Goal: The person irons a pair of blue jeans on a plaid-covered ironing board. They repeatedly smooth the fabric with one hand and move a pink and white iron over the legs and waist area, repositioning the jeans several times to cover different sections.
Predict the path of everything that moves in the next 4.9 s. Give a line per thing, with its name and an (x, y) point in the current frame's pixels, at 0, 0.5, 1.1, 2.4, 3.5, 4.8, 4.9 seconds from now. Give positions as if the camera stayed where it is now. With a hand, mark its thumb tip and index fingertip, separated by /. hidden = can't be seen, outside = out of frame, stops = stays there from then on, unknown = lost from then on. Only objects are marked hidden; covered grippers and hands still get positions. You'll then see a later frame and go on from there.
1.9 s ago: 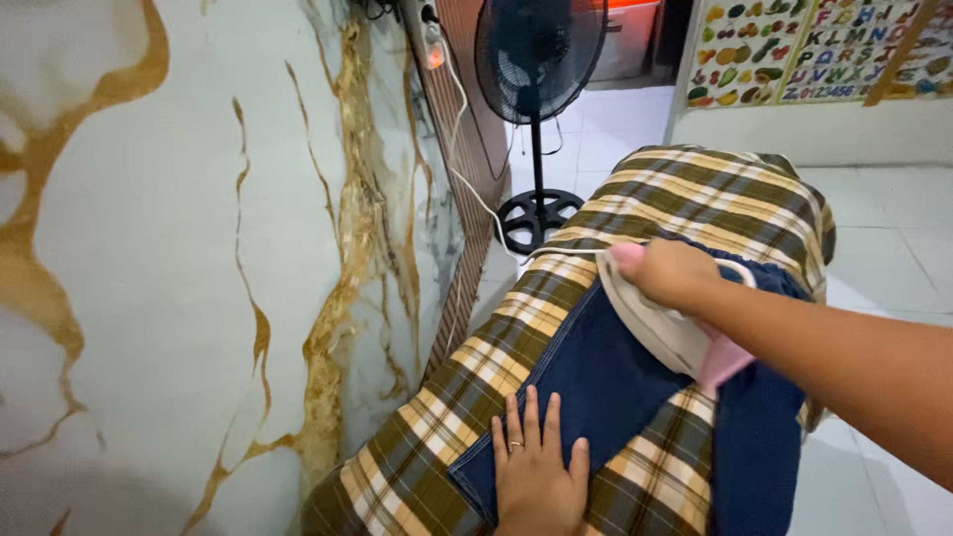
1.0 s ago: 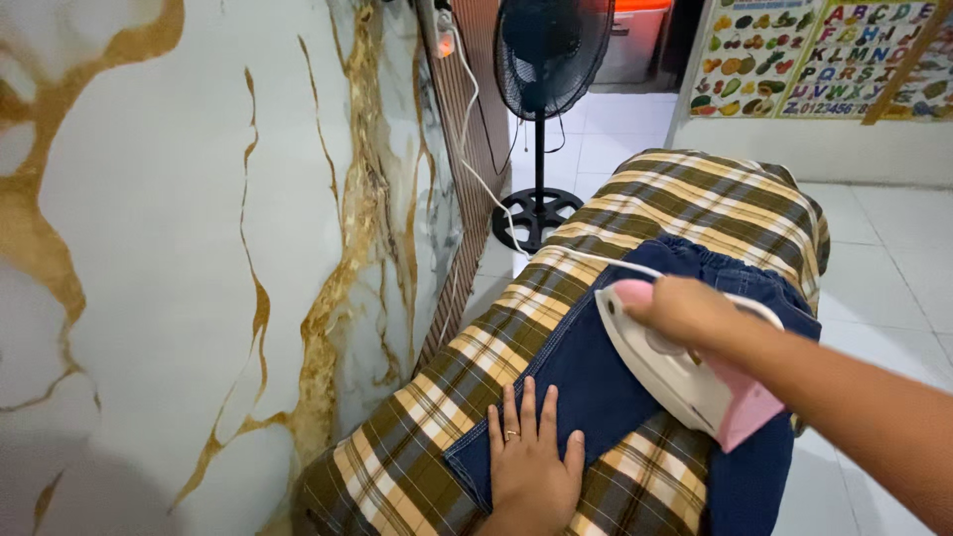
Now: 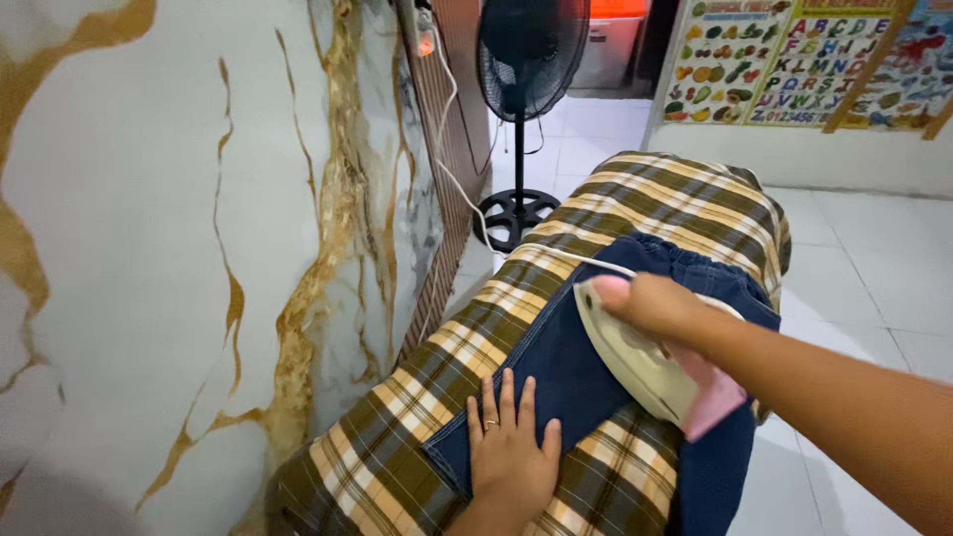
pink and white iron: (655, 353) (760, 292) (624, 385) (673, 370) (719, 178) hidden hidden
blue jeans: (610, 375) (629, 335) (553, 379) (589, 363) (633, 371) outside outside
left hand: (552, 423)/(522, 377) (439, 389)/(420, 383) (508, 430)/(471, 378) (571, 402)/(547, 358) (548, 269)/(529, 262) (910, 188)/(825, 147) outside
right hand: (591, 304)/(620, 311) (726, 229)/(750, 251) (583, 337)/(625, 347) (633, 337)/(676, 337) (692, 185)/(701, 166) outside outside

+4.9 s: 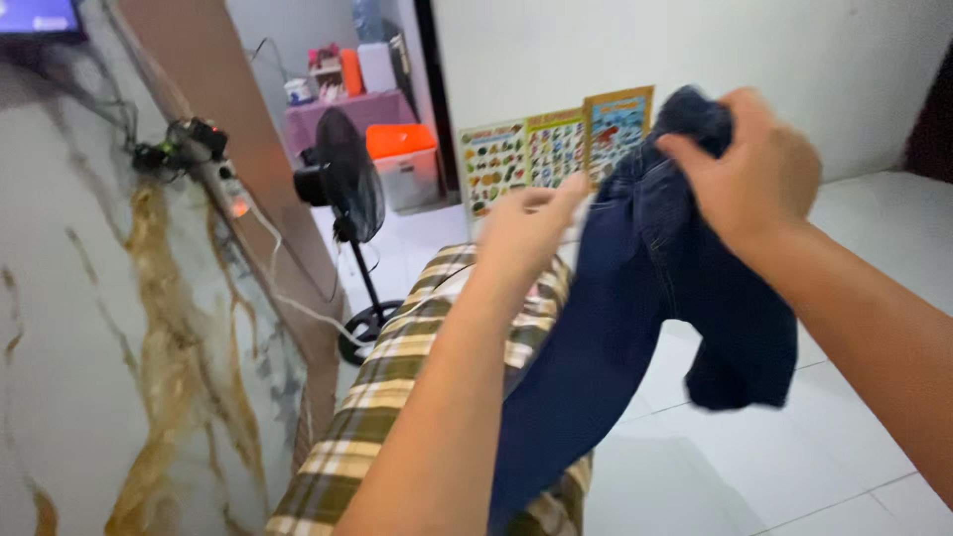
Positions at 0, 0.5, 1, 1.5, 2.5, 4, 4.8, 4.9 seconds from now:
pink and white iron: hidden (495, 262) (495, 262) (495, 262) (499, 256) (429, 351) (442, 439) (444, 430)
blue jeans: (663, 283) (743, 316) (726, 402) (511, 400) (469, 413) stops
left hand: (581, 184)/(561, 204) (738, 184)/(728, 194) (658, 294)/(645, 299) (351, 356)/(329, 372) (478, 384)/(437, 355) (373, 488)/(334, 495) outside outside
right hand: (658, 141)/(710, 124) (814, 253)/(843, 242) (772, 309)/(752, 340) (487, 304)/(487, 255) (488, 294)/(492, 276) (341, 332)/(379, 348) (379, 426)/(431, 434) (368, 412)/(419, 422)

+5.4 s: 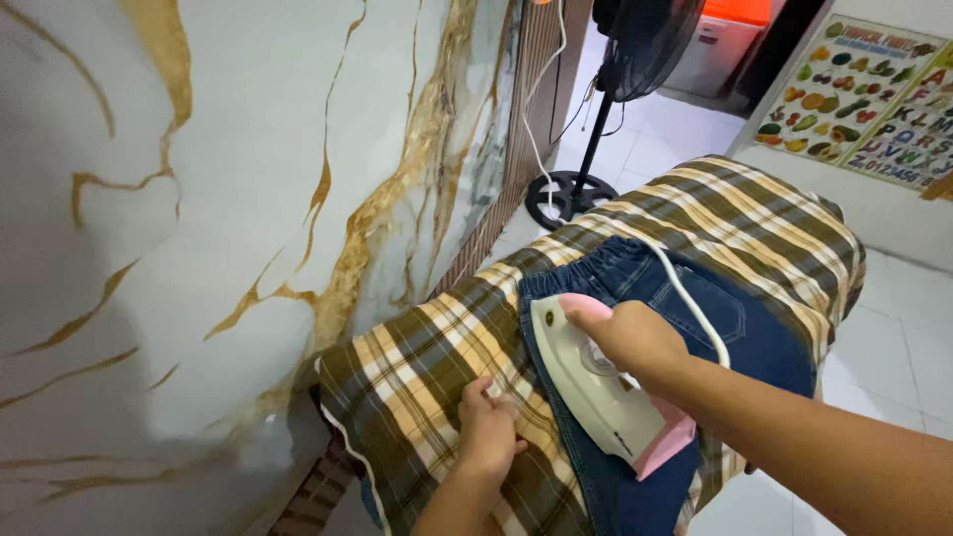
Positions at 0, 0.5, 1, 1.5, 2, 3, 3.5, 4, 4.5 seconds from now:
pink and white iron: (608, 380) (715, 422) (662, 449) (626, 469) (669, 385) (734, 355) (741, 301) (749, 289) (729, 344)
left hand: (504, 395)/(489, 383) (483, 391)/(485, 390) (490, 394)/(494, 402) (456, 362)/(466, 398) (472, 366)/(487, 401) (623, 333)/(595, 291) (628, 335)/(592, 293) (611, 317)/(586, 293) (580, 313)/(558, 284)
right hand: (573, 314)/(605, 353) (661, 356)/(689, 384) (626, 378)/(634, 420) (616, 428)/(639, 457) (618, 329)/(656, 368) (712, 341)/(725, 341) (719, 254)/(752, 291) (726, 240)/(752, 279) (710, 308)/(734, 329)

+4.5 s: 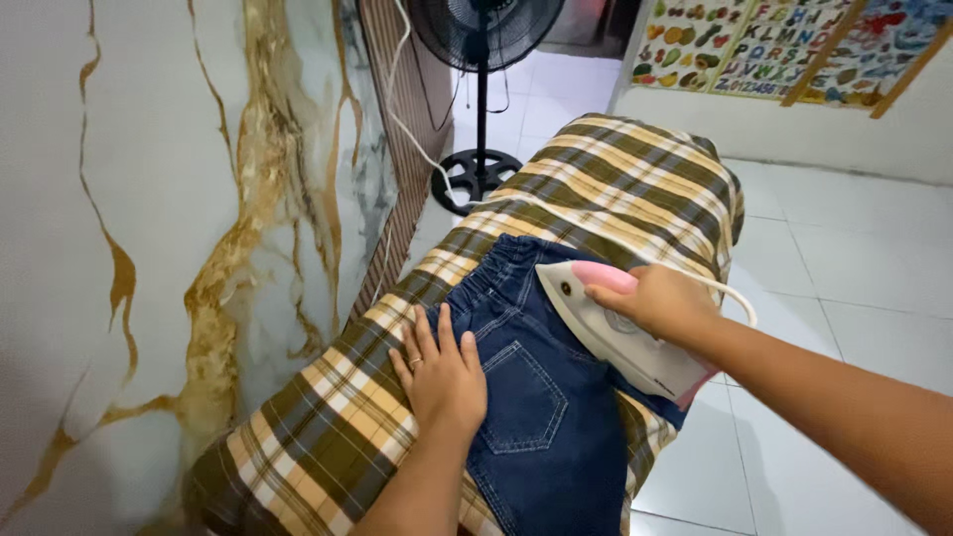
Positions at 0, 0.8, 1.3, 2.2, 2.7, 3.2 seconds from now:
pink and white iron: (625, 328) (669, 345) (627, 301) (643, 266) (724, 137) (622, 159)
left hand: (468, 335)/(441, 306) (466, 339)/(438, 309) (465, 343)/(438, 311) (463, 346)/(434, 312) (461, 344)/(430, 311) (456, 354)/(424, 319)
right hand: (597, 297)/(631, 308) (637, 292)/(673, 329) (590, 250)/(612, 287) (615, 221)/(649, 251) (681, 195)/(703, 186) (572, 209)/(584, 204)

